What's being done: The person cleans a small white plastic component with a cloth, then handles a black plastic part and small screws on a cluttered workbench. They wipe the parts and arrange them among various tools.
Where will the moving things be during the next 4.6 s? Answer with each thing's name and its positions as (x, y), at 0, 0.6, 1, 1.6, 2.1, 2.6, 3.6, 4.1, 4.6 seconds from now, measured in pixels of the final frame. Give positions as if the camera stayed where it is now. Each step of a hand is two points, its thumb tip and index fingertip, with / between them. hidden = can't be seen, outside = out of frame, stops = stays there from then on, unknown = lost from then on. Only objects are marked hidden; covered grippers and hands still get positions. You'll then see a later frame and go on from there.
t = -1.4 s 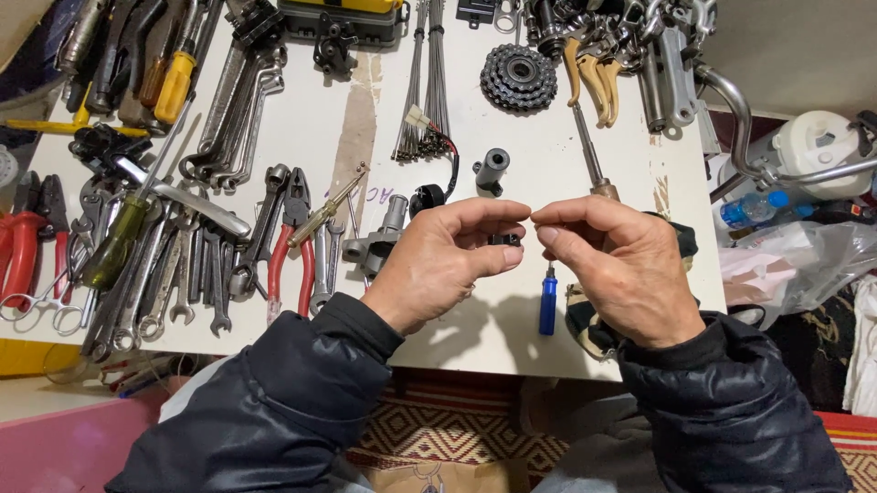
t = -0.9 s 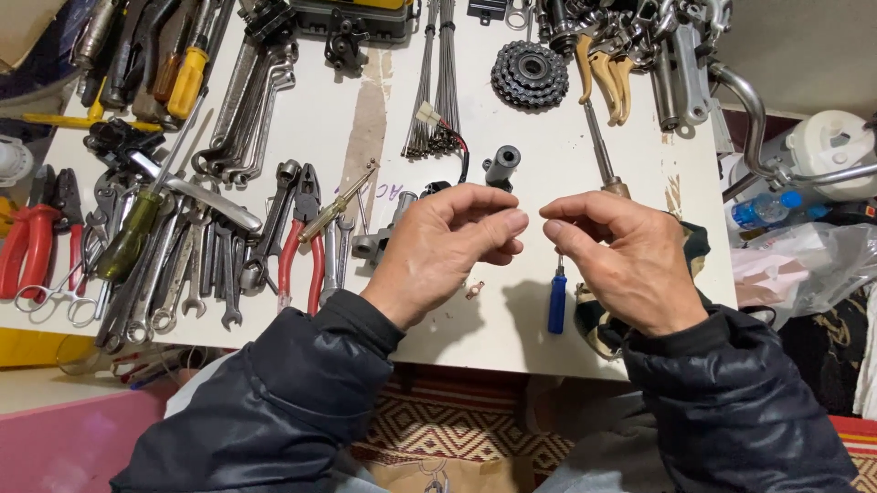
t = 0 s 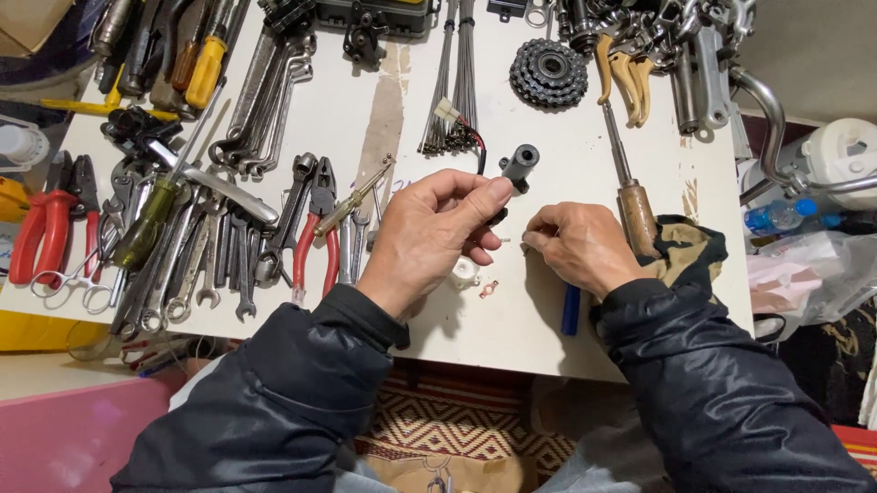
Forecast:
small black plastic part: (497, 215) (484, 212) (456, 195) (331, 159) (290, 169) (330, 179) (401, 199) (440, 209) (450, 207)
left hand: (507, 182)/(502, 194) (488, 185)/(485, 188) (449, 168)/(449, 165) (313, 130)/(324, 131) (267, 144)/(285, 140) (289, 168)/(302, 151) (409, 209)/(411, 180) (446, 224)/(454, 193) (457, 224)/(463, 190)
right hand: (532, 237)/(529, 233) (529, 236)/(526, 232) (529, 232)/(524, 229) (431, 166)/(425, 159) (393, 148)/(397, 150) (394, 157)/(408, 158) (402, 197)/(398, 193) (446, 205)/(441, 205) (460, 209)/(450, 211)

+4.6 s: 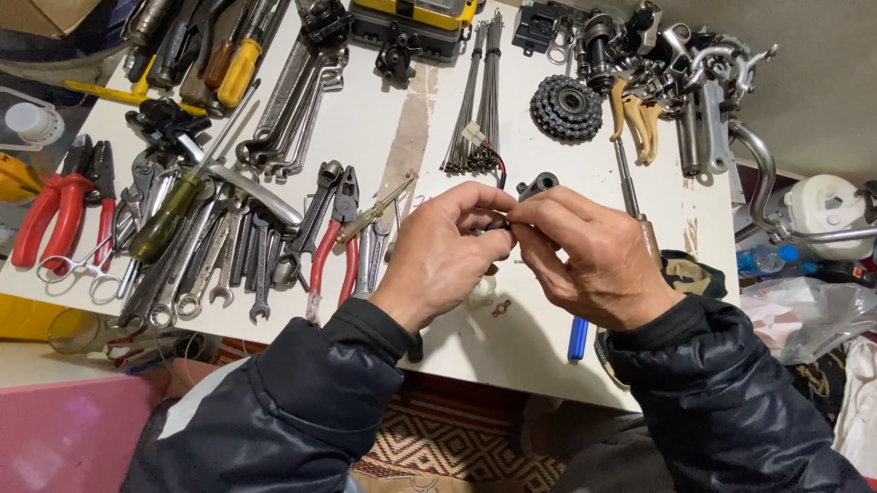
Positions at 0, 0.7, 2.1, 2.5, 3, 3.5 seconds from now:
small black plastic part: (499, 223) hidden (522, 232) (508, 214) stops
left hand: (507, 240)/(511, 208) (508, 218)/(509, 201) (525, 237)/(520, 213) (515, 221)/(502, 197) stops
right hand: (514, 226)/(505, 227) (516, 236)/(506, 218) (535, 236)/(528, 219) (548, 238)/(544, 220) (545, 260)/(546, 254) (540, 259)/(539, 254)

